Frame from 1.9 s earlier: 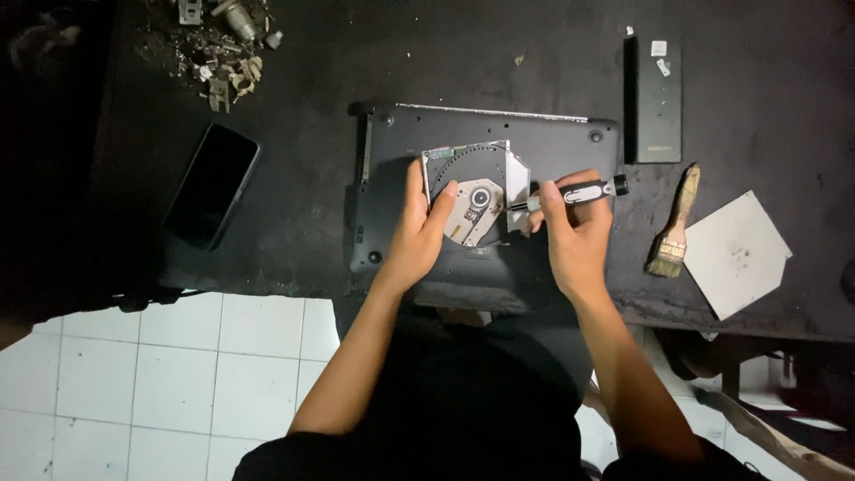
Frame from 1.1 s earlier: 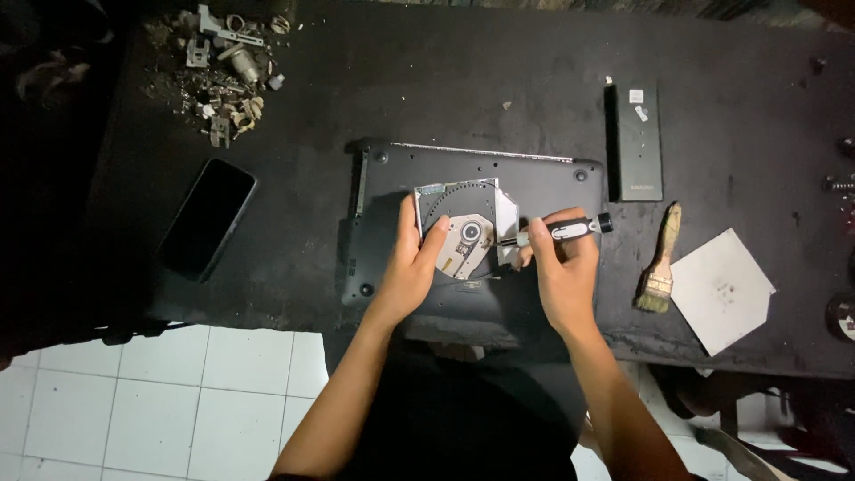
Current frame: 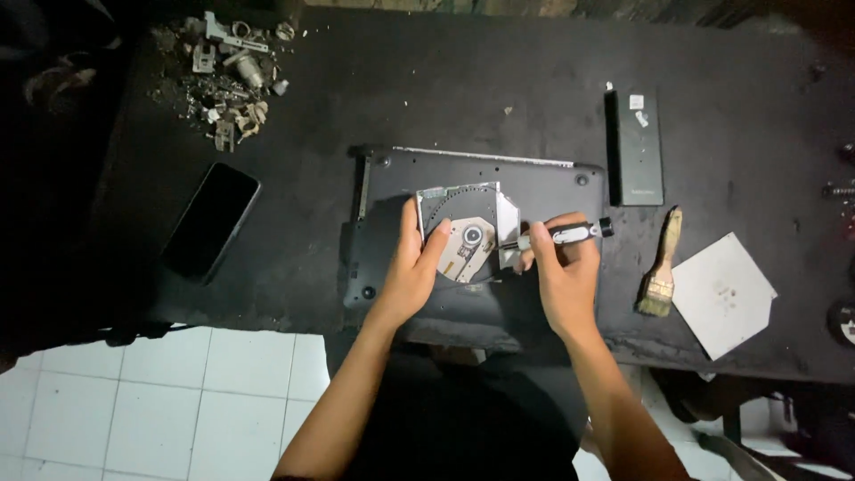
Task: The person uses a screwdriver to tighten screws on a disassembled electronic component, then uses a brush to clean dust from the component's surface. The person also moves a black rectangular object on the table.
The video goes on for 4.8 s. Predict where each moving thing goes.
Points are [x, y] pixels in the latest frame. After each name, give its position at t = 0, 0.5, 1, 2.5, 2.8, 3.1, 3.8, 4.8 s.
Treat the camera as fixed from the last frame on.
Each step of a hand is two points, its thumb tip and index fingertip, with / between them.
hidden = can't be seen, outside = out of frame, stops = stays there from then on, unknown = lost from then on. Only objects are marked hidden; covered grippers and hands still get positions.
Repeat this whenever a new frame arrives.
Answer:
black and silver screwdriver: [561, 235] [557, 236] [531, 271] [518, 258] [514, 265] [516, 264] [514, 266] [677, 246]
left hand: [460, 222]/[426, 187] [455, 221]/[420, 188] [449, 213]/[421, 188] [440, 218]/[415, 194] [443, 217]/[416, 192] [440, 219]/[415, 196] [446, 217]/[418, 194] [447, 221]/[447, 194]
right hand: [539, 224]/[537, 236] [535, 225]/[534, 232] [499, 261]/[517, 257] [491, 244]/[510, 243] [485, 249]/[501, 250] [485, 250]/[500, 250] [486, 251]/[501, 252] [668, 251]/[716, 231]

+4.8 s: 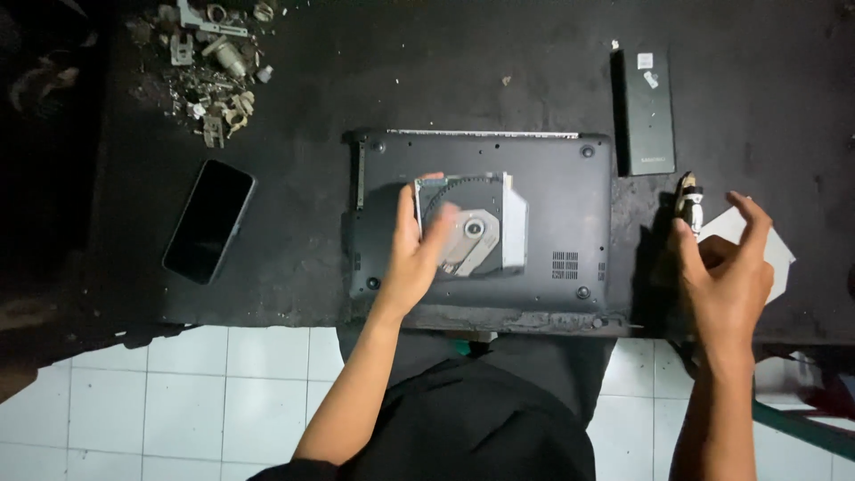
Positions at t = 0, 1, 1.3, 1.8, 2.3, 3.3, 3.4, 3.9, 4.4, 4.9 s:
open laptop optical drive: [472, 226] [474, 225] [474, 228] [474, 232] [475, 229] [473, 229] [472, 229] [473, 223] [453, 231] [467, 226]
black and silver screwdriver: [691, 220] [626, 233] stops
wooden-handled paintbrush: [685, 187] [685, 187] [685, 187] [685, 187] [685, 187] [706, 243] [690, 242] [525, 286] [376, 290] [442, 270]
left hand: [447, 211]/[445, 181] [479, 234]/[448, 181] [479, 234]/[452, 187] [490, 243]/[451, 186] [476, 232]/[451, 186] [440, 216]/[411, 187] [443, 210]/[452, 190] [398, 208]/[419, 192] [386, 212]/[423, 184] [420, 197]/[431, 178]
right hand: [681, 225]/[733, 200] [552, 249]/[549, 249] [553, 253]/[549, 254] [555, 257]/[549, 255] [656, 233]/[678, 213] [662, 235]/[685, 219] [663, 236]/[685, 218] [536, 239]/[548, 213] [451, 222]/[469, 212] [512, 190]/[529, 193]

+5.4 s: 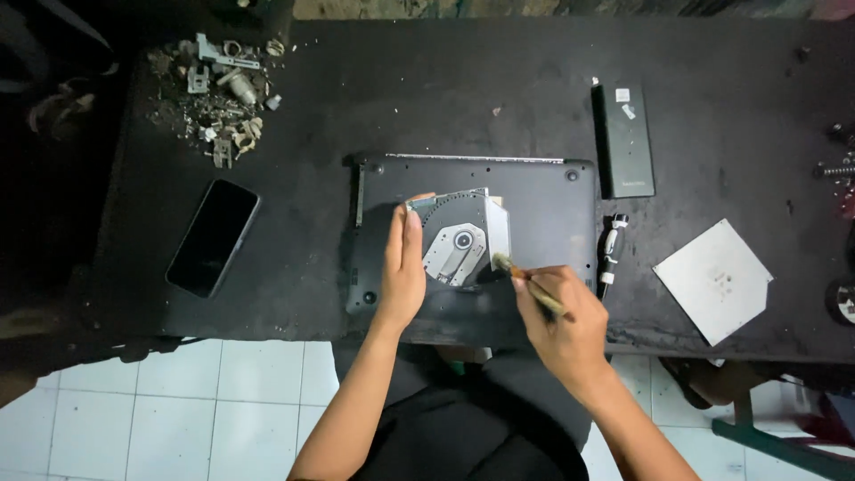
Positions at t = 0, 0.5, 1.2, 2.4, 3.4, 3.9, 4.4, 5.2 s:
wooden-handled paintbrush: [532, 286] [478, 292] [420, 223] [488, 269] [475, 261] [495, 253] [502, 242] [454, 262]
left hand: [430, 201]/[412, 188] [410, 216]/[429, 192] [381, 205]/[416, 192] [389, 213]/[422, 190] stops
right hand: [517, 279]/[529, 284] [468, 283]/[482, 294] [426, 202]/[438, 211] [483, 255]/[496, 259] [473, 249]/[487, 254] [492, 232]/[506, 248] [505, 225]/[506, 224] [451, 255]/[465, 250]

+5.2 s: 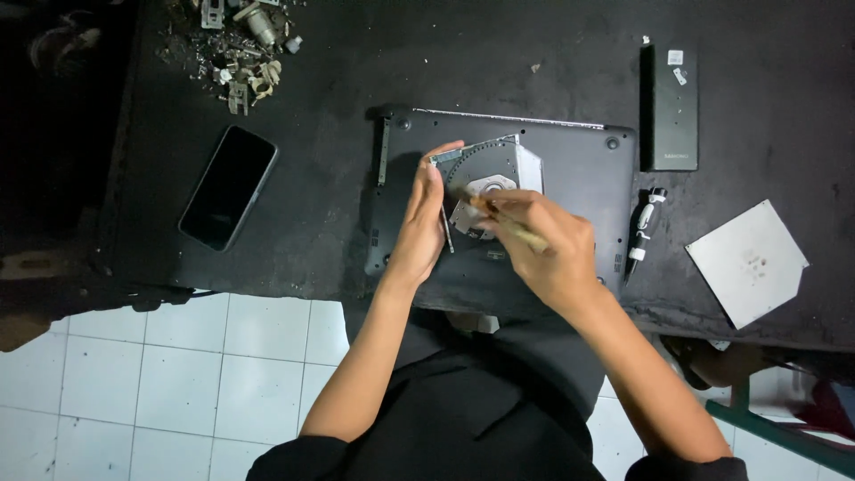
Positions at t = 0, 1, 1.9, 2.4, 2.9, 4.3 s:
wooden-handled paintbrush: [505, 220] [514, 182] [476, 198] [550, 181] [564, 252] [546, 216]
left hand: [429, 171]/[464, 145] [427, 169]/[469, 139] [421, 170]/[462, 143] [426, 168]/[459, 142] [427, 168]/[454, 138] [410, 164]/[455, 139]
right hand: [484, 218]/[502, 213] [502, 180]/[520, 177] [470, 200]/[479, 193] [534, 174]/[552, 175] [553, 243]/[561, 244] [537, 193]/[540, 212]

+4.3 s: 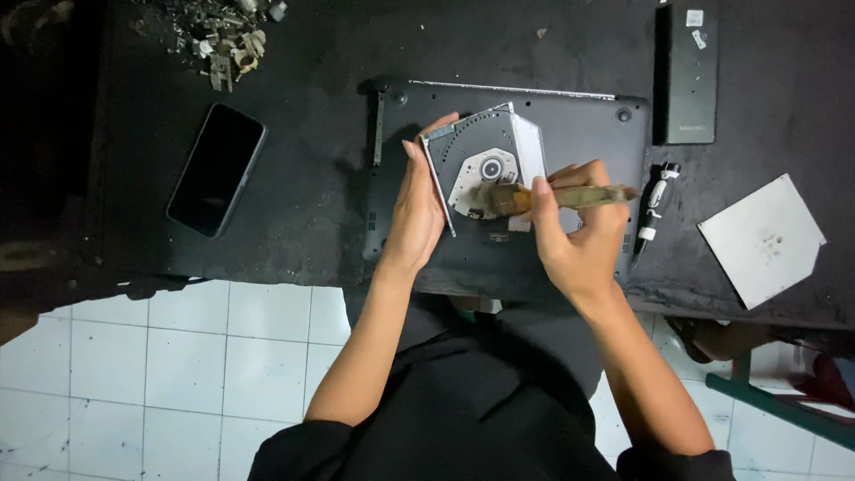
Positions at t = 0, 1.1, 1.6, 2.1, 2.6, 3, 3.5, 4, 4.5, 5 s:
wooden-handled paintbrush: [553, 198] [521, 236] [511, 230] [527, 219] [549, 205] [535, 207] [526, 205] [524, 203] [529, 206] [510, 202]
right hand: [544, 172]/[547, 193] [507, 230]/[519, 228] [500, 229]/[511, 222] [510, 211]/[527, 213] [525, 191]/[540, 192] [514, 194]/[529, 202] [509, 193]/[526, 210] [510, 190]/[528, 209] [506, 196]/[530, 205] [475, 200]/[496, 196]

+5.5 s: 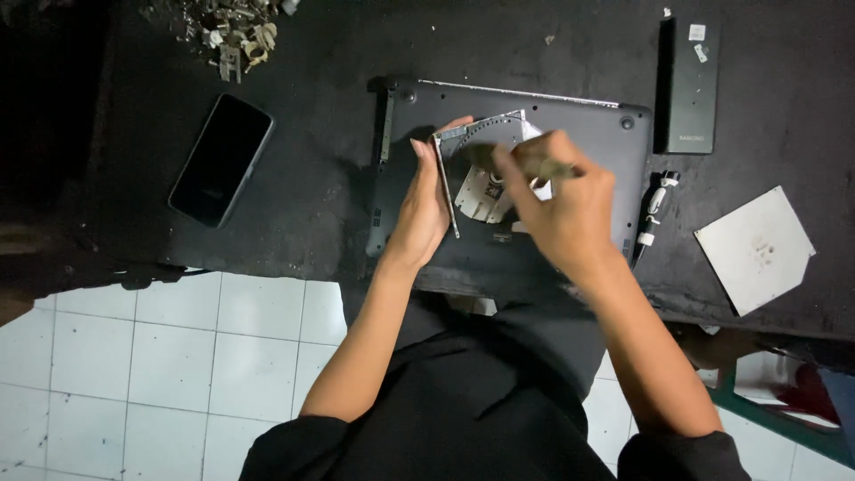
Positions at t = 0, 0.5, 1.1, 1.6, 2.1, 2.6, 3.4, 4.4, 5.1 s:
wooden-handled paintbrush: [524, 163] [521, 153] [492, 183] [497, 265] [607, 216] [576, 161] [512, 172] [570, 182] [532, 232]
left hand: [411, 143]/[474, 116] [411, 142]/[477, 119] [427, 139]/[471, 111] [429, 136]/[471, 109] [425, 137]/[465, 112] [437, 139]/[480, 113] [408, 142]/[475, 113] [442, 143]/[473, 115] [442, 143]/[473, 113]
right hand: [497, 157]/[522, 164] [480, 141]/[512, 160] [464, 172]/[487, 187] [478, 257]/[504, 274] [604, 197]/[603, 215] [553, 145]/[573, 148] [487, 161]/[505, 166] [548, 162]/[560, 183] [513, 227]/[521, 229]

